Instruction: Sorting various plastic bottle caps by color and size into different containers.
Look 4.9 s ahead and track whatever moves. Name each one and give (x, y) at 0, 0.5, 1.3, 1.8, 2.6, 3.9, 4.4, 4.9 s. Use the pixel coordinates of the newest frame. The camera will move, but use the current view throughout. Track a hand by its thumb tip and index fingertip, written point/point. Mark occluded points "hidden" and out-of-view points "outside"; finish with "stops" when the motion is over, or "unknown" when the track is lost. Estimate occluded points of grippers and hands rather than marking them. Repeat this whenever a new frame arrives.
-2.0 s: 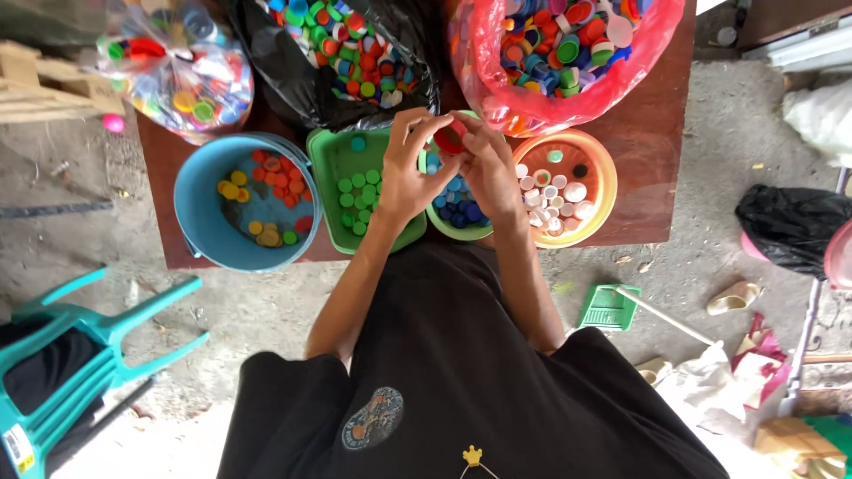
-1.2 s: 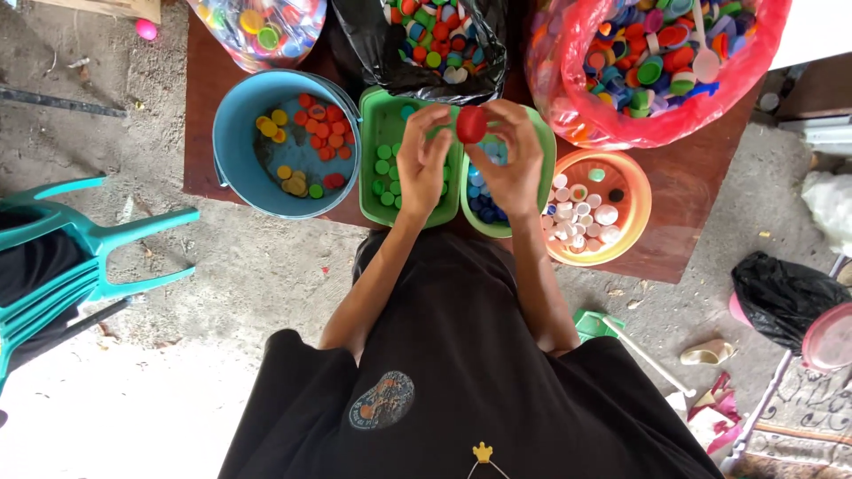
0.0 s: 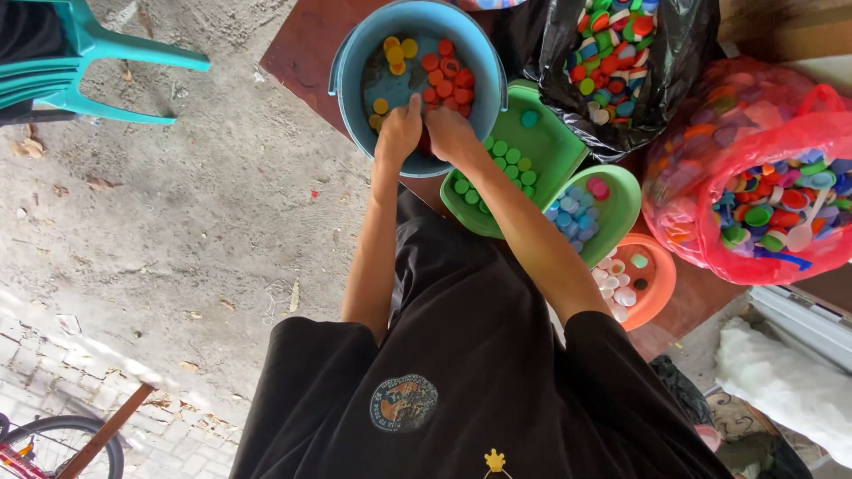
white bottle cap: hidden hidden hidden hidden hidden (802, 338) (751, 312) (740, 295)
left hand: (415, 97)/(418, 113) (415, 100)/(416, 96) (625, 205)/(633, 190) (720, 294)/(721, 293) (804, 250)/(833, 250) (771, 334)/outside (726, 311)/(782, 312) (699, 284)/(764, 287)
right hand: (433, 133)/(430, 130) (445, 117)/(432, 100) (654, 232)/(670, 227) (716, 313)/(718, 304) (806, 291)/(848, 283) (772, 334)/(825, 337) (736, 309)/(765, 325) (726, 298)/(773, 304)

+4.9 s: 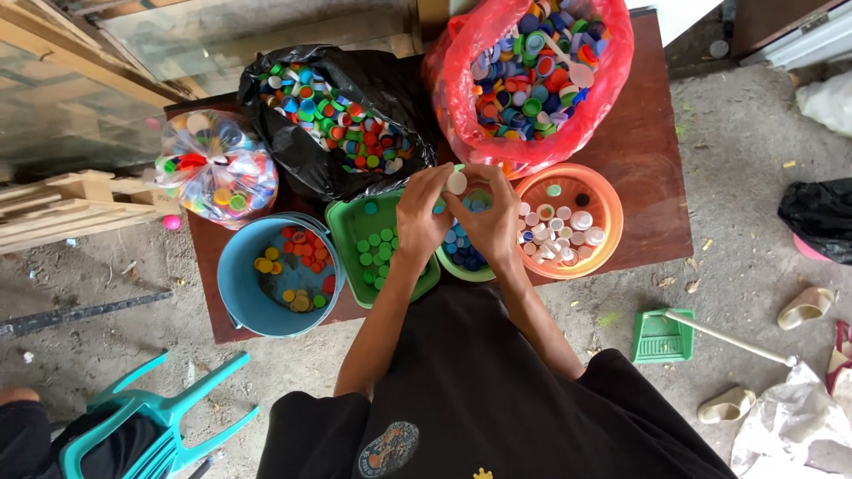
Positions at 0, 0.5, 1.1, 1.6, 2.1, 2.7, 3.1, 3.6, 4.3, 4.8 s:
white bottle cap: (457, 182) (461, 179) (502, 186) (549, 194) (608, 234) (599, 250) hidden hidden hidden hidden
left hand: (451, 199)/(451, 167) (461, 195)/(457, 167) (500, 199)/(501, 172) (542, 210)/(553, 182) (577, 233)/(596, 220) (586, 253)/(601, 238) (582, 236)/(596, 218) (534, 174)/(544, 156) (526, 86)/(527, 78) (518, 100)/(525, 86)
right hand: (447, 195)/(467, 167) (455, 190)/(472, 163) (497, 196)/(508, 174) (541, 202)/(560, 186) (603, 238)/(624, 229) (593, 251)/(613, 243) (594, 243)/(613, 233) (550, 181)/(561, 164) (530, 94)/(541, 66) (531, 98)/(548, 78)

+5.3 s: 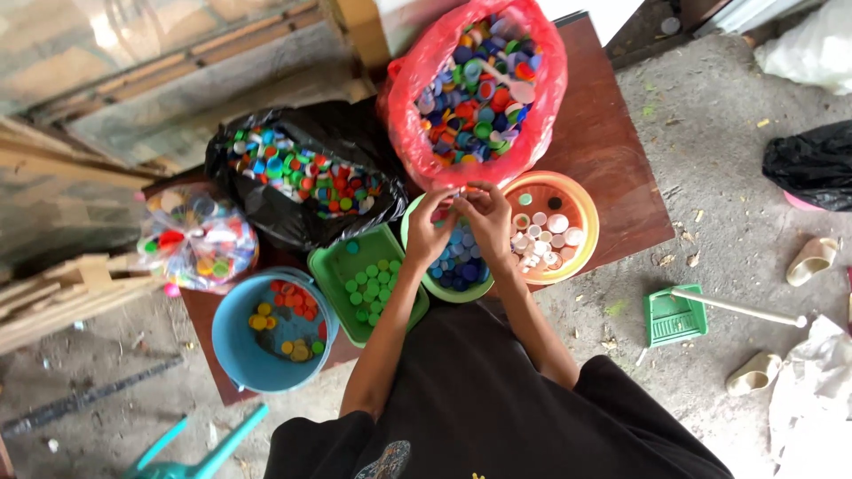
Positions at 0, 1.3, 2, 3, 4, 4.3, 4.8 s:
pale blue bottle cap: (461, 192) (409, 223) (407, 232) (421, 252) (443, 242) hidden hidden
left hand: (459, 212)/(456, 190) (409, 235)/(406, 215) (403, 238)/(408, 239) (426, 261)/(420, 240) (444, 254)/(440, 231) (442, 253)/(437, 233) (454, 205)/(455, 188)
right hand: (459, 201)/(467, 184) (416, 223)/(414, 215) (416, 232)/(414, 221) (432, 244)/(428, 238) (446, 241)/(441, 236) (446, 234)/(443, 229) (474, 192)/(473, 183)

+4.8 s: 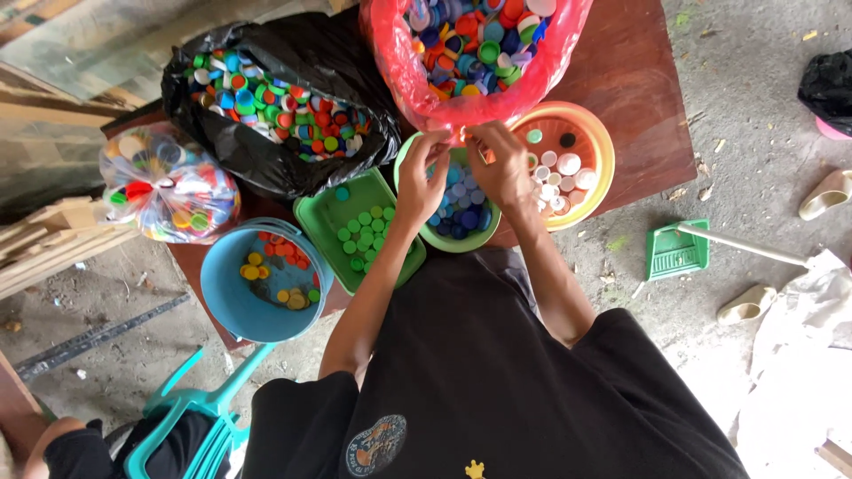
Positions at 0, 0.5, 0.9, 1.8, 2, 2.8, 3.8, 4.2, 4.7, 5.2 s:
green bottle cap: hidden (486, 57) (489, 60) (440, 149) (409, 180) (341, 227) (322, 241) (325, 250) (337, 248) (339, 251)
left hand: (447, 155)/(448, 135) (472, 55)/(481, 35) (474, 67)/(482, 41) (449, 165)/(431, 134) (417, 191)/(398, 169) (367, 248)/(327, 222) (328, 255)/(310, 238) (321, 258)/(315, 249) (330, 255)/(323, 245) (332, 255)/(327, 247)
right hand: (470, 140)/(469, 130) (491, 74)/(492, 32) (494, 71)/(492, 47) (456, 147)/(447, 128) (426, 174)/(416, 160) (345, 239)/(338, 214) (335, 247)/(318, 235) (331, 250)/(319, 239) (343, 262)/(329, 236) (339, 265)/(327, 243)

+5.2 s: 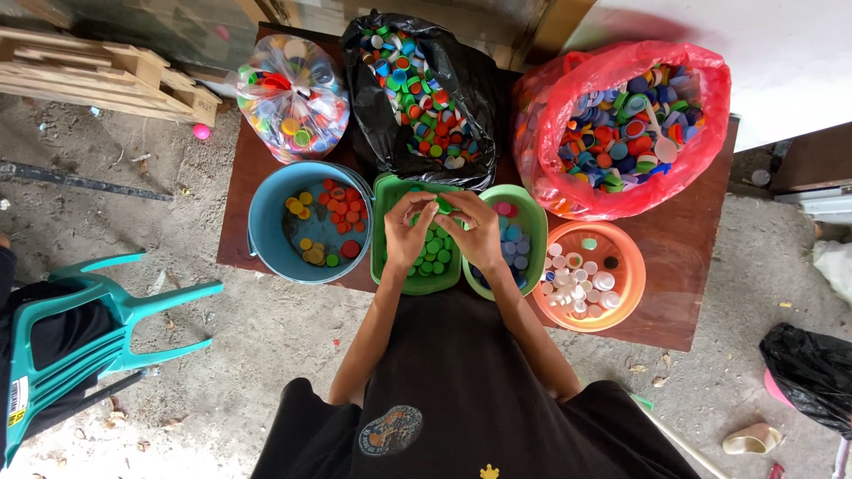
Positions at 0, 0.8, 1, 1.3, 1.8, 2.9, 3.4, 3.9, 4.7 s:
green bottle cap: (445, 205) (445, 206) (443, 213) (431, 232) (418, 243) hidden hidden hidden hidden
orange bottle cap: hidden hidden hidden hidden hidden hidden hidden (643, 129) (637, 151)
left hand: (435, 205)/(434, 196) (436, 214)/(429, 208) (437, 221)/(429, 205) (434, 236)/(426, 218) (422, 249)/(411, 228) (573, 184)/(580, 166) (651, 150)/(666, 125) (626, 136)/(649, 106) (636, 165)/(660, 135)
right hand: (438, 216)/(442, 193) (443, 220)/(445, 196) (445, 228)/(442, 203) (432, 241)/(428, 223) (423, 251)/(413, 234) (592, 182)/(608, 167) (669, 145)/(700, 124) (642, 132)/(662, 112) (642, 157)/(644, 146)

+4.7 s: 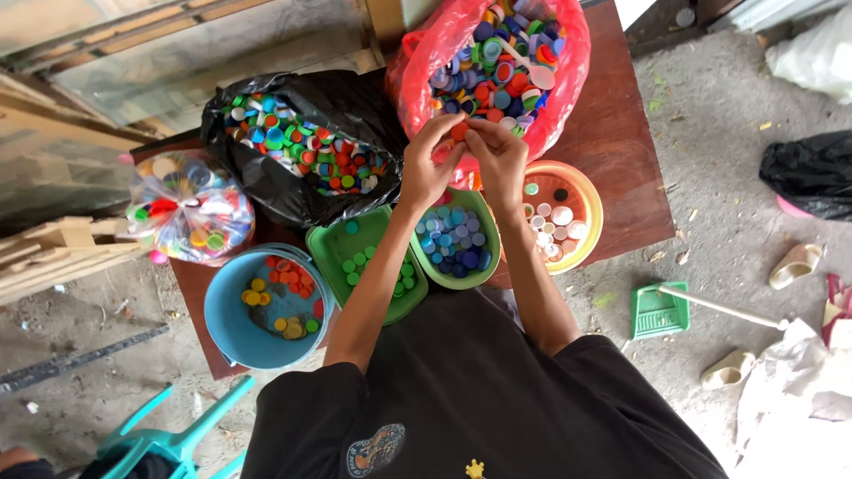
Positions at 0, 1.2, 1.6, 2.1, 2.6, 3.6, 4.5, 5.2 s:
orange bottle cap: (459, 132) (303, 271) (313, 274) (313, 300) (313, 321) hidden hidden hidden
left hand: (463, 145)/(462, 113) (317, 285)/(299, 272) (318, 282)/(310, 266) (316, 304)/(311, 297) (319, 322)/(313, 316) (347, 290)/(355, 285) (345, 281)/(349, 273) (320, 293)/(312, 286)
right hand: (470, 132)/(469, 121) (303, 282)/(287, 263) (311, 284)/(292, 270) (311, 310)/(296, 305) (314, 328)/(296, 326) (342, 297)/(339, 290) (334, 288)/(333, 283) (314, 304)/(296, 296)

